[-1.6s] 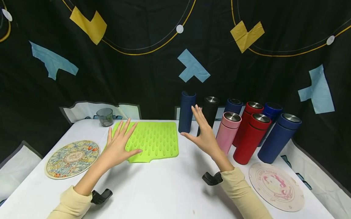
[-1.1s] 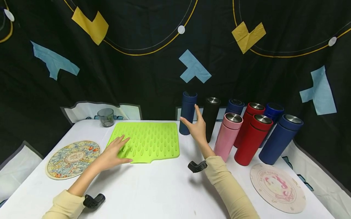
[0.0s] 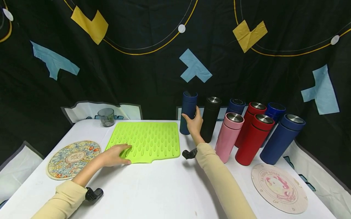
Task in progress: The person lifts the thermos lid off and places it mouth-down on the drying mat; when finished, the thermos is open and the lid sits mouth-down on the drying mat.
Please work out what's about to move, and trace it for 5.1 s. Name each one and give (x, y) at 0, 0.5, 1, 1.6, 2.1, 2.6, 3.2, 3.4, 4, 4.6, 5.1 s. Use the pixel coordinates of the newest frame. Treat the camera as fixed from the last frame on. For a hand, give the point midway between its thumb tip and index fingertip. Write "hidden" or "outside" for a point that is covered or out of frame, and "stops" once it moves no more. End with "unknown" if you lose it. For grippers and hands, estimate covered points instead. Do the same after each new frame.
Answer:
navy blue thermos body: (188, 117) (187, 117) (187, 123) (188, 133) (186, 135) (183, 140) (184, 145) (184, 142) (187, 141) (192, 138) (191, 140)
navy blue thermos lid: (190, 96) (188, 96) (189, 102) (180, 114) (166, 130) (161, 137) (163, 141) (163, 137) stops
left hand: (128, 153) (135, 147) (149, 136) (161, 126) (165, 133) (162, 138) (163, 143) (163, 138) (166, 140) (164, 134) (165, 137)
right hand: (185, 109) (184, 110) (184, 116) (183, 128) (178, 135) (174, 140) (174, 146) (174, 143) (178, 141) stops

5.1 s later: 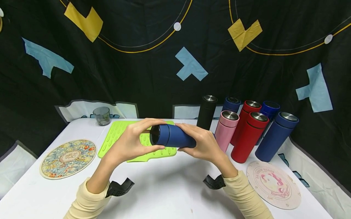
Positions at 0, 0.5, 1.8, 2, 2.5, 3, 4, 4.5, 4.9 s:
navy blue thermos body: (185, 137) (188, 136) (189, 134) (190, 135) (189, 135) (190, 135) (191, 134) stops

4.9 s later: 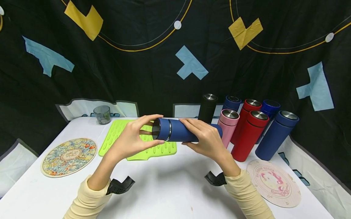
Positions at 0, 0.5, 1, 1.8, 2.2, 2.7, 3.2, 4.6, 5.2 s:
navy blue thermos body: (192, 131) (192, 132) (192, 131) (191, 125) (185, 121) (184, 116) (181, 112) (182, 108) (183, 108)
navy blue thermos lid: (161, 130) (162, 131) (160, 130) (147, 122) (137, 121) (127, 119) (121, 121) (118, 126) (118, 126)
left hand: (158, 130) (160, 133) (159, 130) (146, 123) (135, 122) (124, 119) (118, 120) (113, 125) (114, 124)
right hand: (177, 132) (177, 133) (177, 132) (180, 129) (176, 127) (173, 118) (173, 112) (178, 103) (182, 109)

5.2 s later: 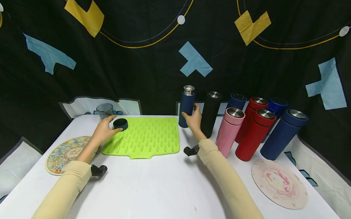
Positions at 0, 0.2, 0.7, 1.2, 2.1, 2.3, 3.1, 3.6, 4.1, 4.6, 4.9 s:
pink thermos body: (227, 136) (227, 136) (227, 136) (227, 136) (227, 137) (226, 137) (219, 140) (198, 134) (192, 130) (193, 138) (195, 139)
pink thermos lid with steel top: (235, 115) (235, 115) (235, 115) (235, 115) (234, 115) (235, 115) (223, 115) (194, 109) (176, 120) (169, 136) (171, 138)
left hand: (116, 122) (120, 123) (133, 141) (130, 147) (134, 151) (134, 151) (149, 142) (164, 127) (168, 126) (171, 138) (172, 141)
right hand: (185, 108) (185, 110) (187, 122) (205, 139) (230, 128) (227, 128) (218, 128) (195, 123) (184, 128) (181, 137) (182, 139)

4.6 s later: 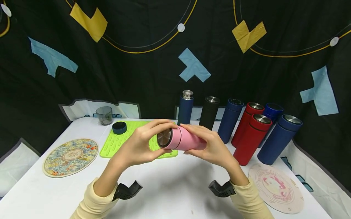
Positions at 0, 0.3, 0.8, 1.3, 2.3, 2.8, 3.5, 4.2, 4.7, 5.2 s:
pink thermos body: (191, 140) (193, 141) (198, 138) (201, 135) (200, 134) (199, 137) (199, 135) stops
left hand: (170, 139) (171, 143) (169, 136) (169, 136) (167, 132) (169, 136) (169, 132) stops

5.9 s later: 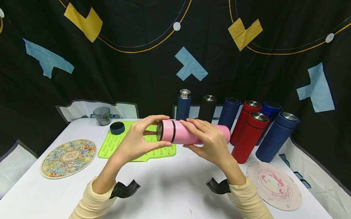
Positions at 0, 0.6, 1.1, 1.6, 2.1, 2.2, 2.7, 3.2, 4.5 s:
pink thermos body: (198, 133) (198, 134) (199, 134) (198, 134) (193, 135) (193, 135) (183, 130) (185, 125) (183, 123)
pink thermos lid with steel top: (166, 131) (165, 131) (166, 130) (164, 131) (161, 129) (160, 128) (146, 123) (136, 125) (133, 123)
left hand: (165, 132) (164, 132) (166, 132) (163, 132) (160, 129) (158, 128) (146, 124) (135, 124) (131, 121)
right hand: (179, 135) (179, 134) (179, 134) (178, 135) (175, 135) (175, 134) (178, 130) (179, 127) (180, 116)

